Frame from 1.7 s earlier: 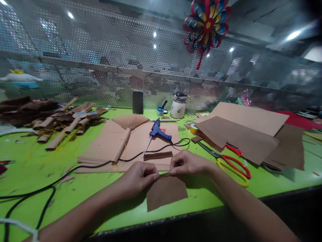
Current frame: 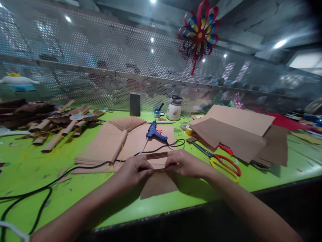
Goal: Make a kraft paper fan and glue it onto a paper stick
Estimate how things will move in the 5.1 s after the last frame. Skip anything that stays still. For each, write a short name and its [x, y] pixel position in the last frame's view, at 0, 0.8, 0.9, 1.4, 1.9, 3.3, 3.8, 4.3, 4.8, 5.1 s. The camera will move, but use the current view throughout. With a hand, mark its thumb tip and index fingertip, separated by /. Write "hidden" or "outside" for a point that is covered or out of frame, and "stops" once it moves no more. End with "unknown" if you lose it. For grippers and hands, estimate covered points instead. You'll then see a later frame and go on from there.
small brown kraft paper sheet: [159, 183] [161, 189] stops
left hand: [153, 171]/[154, 175] [149, 213]/[154, 214] [148, 213]/[154, 214] [147, 205]/[150, 212] [150, 200]/[147, 206] [151, 217]/[161, 203] [147, 213]/[162, 204] [139, 205]/[158, 203] [147, 205]/[154, 208] [148, 209]/[158, 204]
right hand: [168, 169]/[166, 172] [176, 209]/[176, 210] [177, 207]/[175, 208] [178, 199]/[174, 204] [175, 194]/[177, 196] [176, 193]/[177, 196] [178, 193]/[172, 194] [185, 200]/[173, 202] [175, 200]/[172, 205] [173, 206]/[167, 206]

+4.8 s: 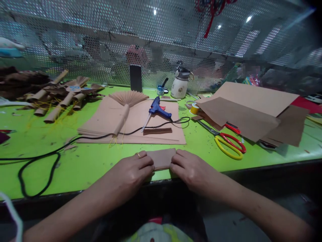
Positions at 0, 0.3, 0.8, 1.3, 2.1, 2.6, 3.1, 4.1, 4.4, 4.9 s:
small brown kraft paper sheet: [162, 159] [161, 159] [161, 160] [160, 160] [160, 160] [162, 160] [165, 154] [160, 169] [159, 168] [159, 166]
left hand: [149, 172]/[155, 174] [150, 174]/[159, 171] [144, 177]/[152, 178] [140, 184]/[152, 173] [143, 173]/[145, 179] [149, 176]/[157, 174] [154, 163]/[156, 168] [159, 156]/[156, 161] [157, 156]/[156, 161] [150, 162]/[152, 164]
right hand: [176, 169]/[173, 173] [174, 174]/[168, 173] [179, 175]/[170, 171] [190, 174]/[175, 168] [186, 177]/[175, 170] [176, 173]/[172, 173] [180, 160]/[172, 164] [163, 157]/[161, 158] [165, 158]/[163, 160] [171, 160]/[166, 160]

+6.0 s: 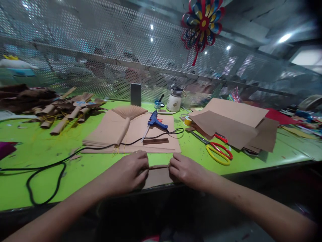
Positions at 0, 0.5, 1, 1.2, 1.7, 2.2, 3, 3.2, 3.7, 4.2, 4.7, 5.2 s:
small brown kraft paper sheet: [159, 175] [163, 176] [161, 176] [161, 177] [159, 171] [158, 177] [161, 168] [159, 169] [157, 168] stops
left hand: [148, 167]/[148, 172] [160, 166]/[155, 168] [161, 166]/[157, 170] [157, 169]/[156, 173] [153, 165]/[153, 172] [150, 170]/[153, 174] [151, 181]/[151, 185] [148, 175]/[152, 182] [146, 172]/[144, 178] [144, 175]/[144, 179] [143, 171]/[143, 178] [146, 172]/[142, 177]
right hand: [172, 171]/[174, 173] [176, 171]/[171, 171] [163, 169]/[163, 168] [164, 169]/[164, 171] [170, 168]/[164, 168] [169, 169]/[164, 173] [169, 179]/[170, 183] [173, 175]/[167, 178] [170, 171]/[166, 174] [173, 171]/[169, 173] stops

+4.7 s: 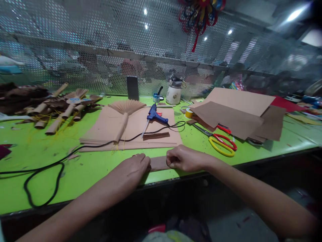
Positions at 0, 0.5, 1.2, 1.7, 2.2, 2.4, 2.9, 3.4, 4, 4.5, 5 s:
small brown kraft paper sheet: [158, 163] [158, 164] [158, 165] [159, 164] [157, 165] [160, 166] [160, 163] [161, 172] stops
left hand: [145, 167]/[145, 174] [147, 168]/[144, 173] [144, 172]/[160, 172] [138, 174]/[156, 174] [134, 176]/[148, 178] [145, 177]/[144, 186] [151, 169]/[152, 174] [157, 165]/[155, 169] [161, 164]/[159, 168] [156, 170]/[159, 174] [149, 166]/[151, 170]
right hand: [175, 166]/[172, 168] [174, 166]/[171, 168] [175, 168]/[160, 172] [182, 172]/[167, 169] [189, 174]/[172, 167] [180, 171]/[178, 174] [169, 173]/[170, 175] [173, 164]/[167, 164] [165, 163]/[163, 165] [176, 168]/[170, 171] [171, 164]/[169, 166]

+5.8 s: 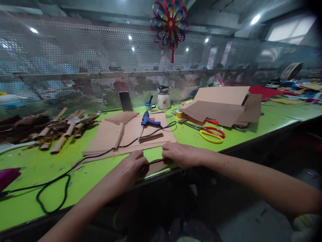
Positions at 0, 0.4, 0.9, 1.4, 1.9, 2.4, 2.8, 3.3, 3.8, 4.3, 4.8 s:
small brown kraft paper sheet: [156, 167] [158, 167] [155, 169] [156, 170] [161, 172] [159, 174] [160, 175] [159, 176] [154, 179] [157, 173] [155, 164]
left hand: [143, 168]/[149, 171] [140, 171]/[147, 173] [146, 167]/[147, 171] [159, 159]/[150, 170] [160, 167]/[156, 175] [154, 171]/[156, 175] [153, 171]/[150, 177] [156, 173]/[153, 177] [149, 177]/[144, 183] [147, 171]/[145, 177] [142, 164]/[145, 166]
right hand: [171, 160]/[168, 163] [175, 158]/[171, 161] [161, 163]/[163, 166] [164, 164]/[160, 164] [164, 167]/[164, 168] [164, 168]/[163, 171] [169, 170]/[166, 172] [160, 169]/[162, 172] [163, 175]/[162, 173] [165, 167]/[165, 169] [165, 159]/[163, 159]

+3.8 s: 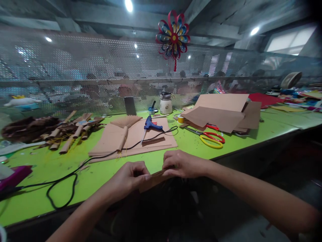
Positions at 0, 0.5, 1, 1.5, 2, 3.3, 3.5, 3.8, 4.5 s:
small brown kraft paper sheet: [156, 179] [159, 174] [157, 166] [155, 164] stops
left hand: [152, 178]/[147, 183] [150, 172]/[147, 178] [145, 165]/[148, 168] [139, 170]/[143, 176] [151, 171]/[153, 172] [147, 164]/[146, 168] [148, 164]/[147, 169] [148, 163]/[147, 168] [146, 167]/[160, 164]
right hand: [164, 176]/[163, 174] [167, 169]/[167, 171] [167, 161]/[165, 162] [171, 162]/[167, 166] [165, 165]/[163, 169] [167, 160]/[164, 164] [166, 161]/[164, 163] stops

